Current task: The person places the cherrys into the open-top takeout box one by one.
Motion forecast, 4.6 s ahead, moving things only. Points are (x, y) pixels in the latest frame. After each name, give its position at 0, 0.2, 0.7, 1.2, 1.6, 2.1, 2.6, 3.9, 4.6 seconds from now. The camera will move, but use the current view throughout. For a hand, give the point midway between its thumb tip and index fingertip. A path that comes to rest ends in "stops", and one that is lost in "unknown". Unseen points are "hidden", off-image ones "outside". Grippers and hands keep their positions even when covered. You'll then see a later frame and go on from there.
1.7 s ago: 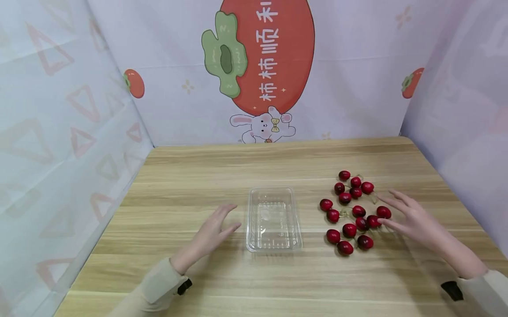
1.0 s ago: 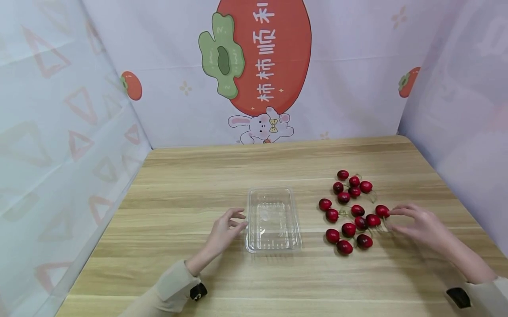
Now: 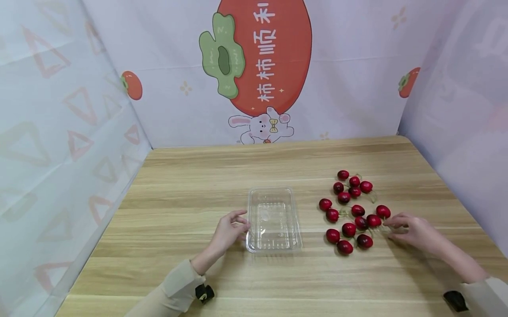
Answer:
pair of red cherries: (379, 217) (378, 217) (376, 215) (377, 209) (375, 202) (356, 195) (334, 191) (290, 195) (285, 201)
right hand: (390, 232) (390, 234) (392, 232) (393, 225) (392, 218) (376, 209) (350, 204) (304, 204) (296, 207)

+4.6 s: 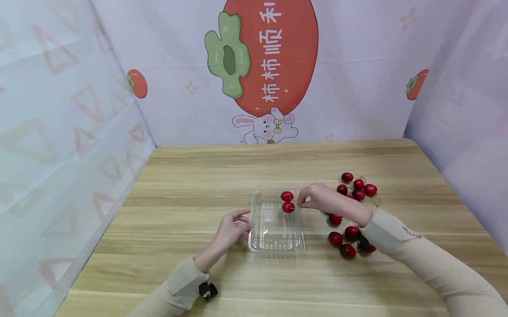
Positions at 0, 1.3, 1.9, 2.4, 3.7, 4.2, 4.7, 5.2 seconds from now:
pair of red cherries: (288, 202) (284, 211) stops
right hand: (299, 208) (296, 206) (307, 203) (326, 199) (361, 173) (364, 173) stops

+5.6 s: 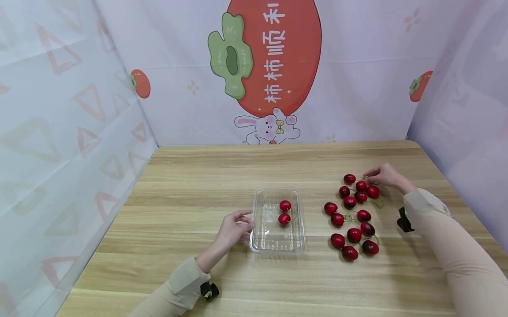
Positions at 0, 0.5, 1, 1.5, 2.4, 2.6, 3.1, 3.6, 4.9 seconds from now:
pair of red cherries: (356, 182) (356, 183) (360, 187) (358, 186) (353, 177) (350, 176) (338, 178) (322, 181) (284, 200)
right hand: (368, 178) (368, 179) (368, 178) (369, 173) (365, 164) (363, 163) (351, 165) (335, 169) (294, 191)

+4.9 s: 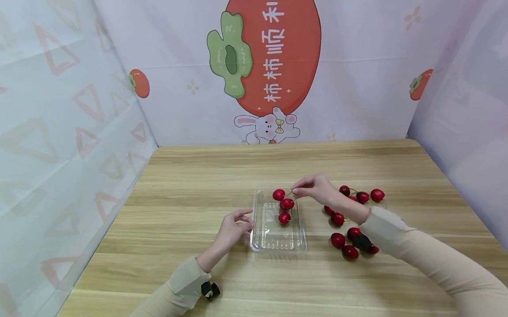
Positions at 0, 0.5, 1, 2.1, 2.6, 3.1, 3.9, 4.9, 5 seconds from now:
pair of red cherries: (283, 199) (277, 205) (274, 207) stops
right hand: (294, 191) (286, 198) (283, 202) (284, 205) (292, 203) (307, 199) (336, 202) (370, 204) (373, 204)

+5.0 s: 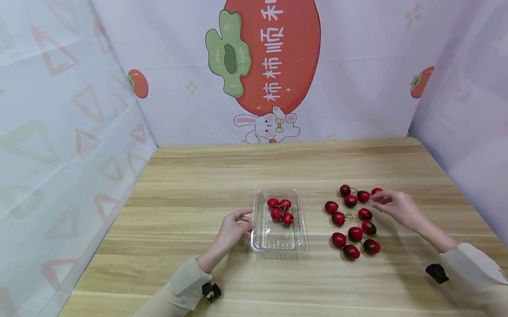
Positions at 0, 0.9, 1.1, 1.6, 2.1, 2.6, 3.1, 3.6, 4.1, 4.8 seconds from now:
pair of red cherries: (371, 195) (371, 195) (371, 195) (373, 194) (373, 194) (374, 193) (374, 193) (370, 192) (369, 188) (356, 182)
right hand: (374, 203) (382, 207) (382, 207) (381, 208) (382, 208) (383, 206) (381, 205) (382, 203) (383, 195) (373, 188)

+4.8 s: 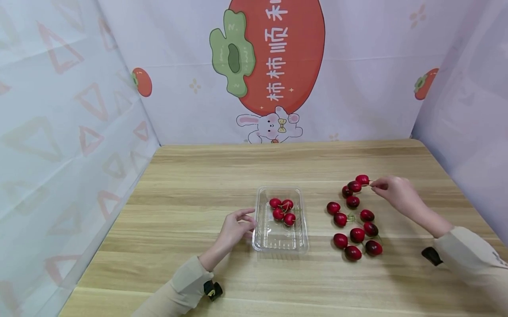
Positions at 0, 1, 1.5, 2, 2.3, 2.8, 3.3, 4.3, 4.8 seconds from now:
pair of red cherries: (359, 183) (322, 183) (304, 187) (290, 193) (282, 197) (272, 201) (268, 206) (269, 212) (269, 213)
right hand: (375, 189) (337, 187) (319, 189) (303, 193) (294, 197) (283, 201) (277, 203) (275, 208) (282, 203)

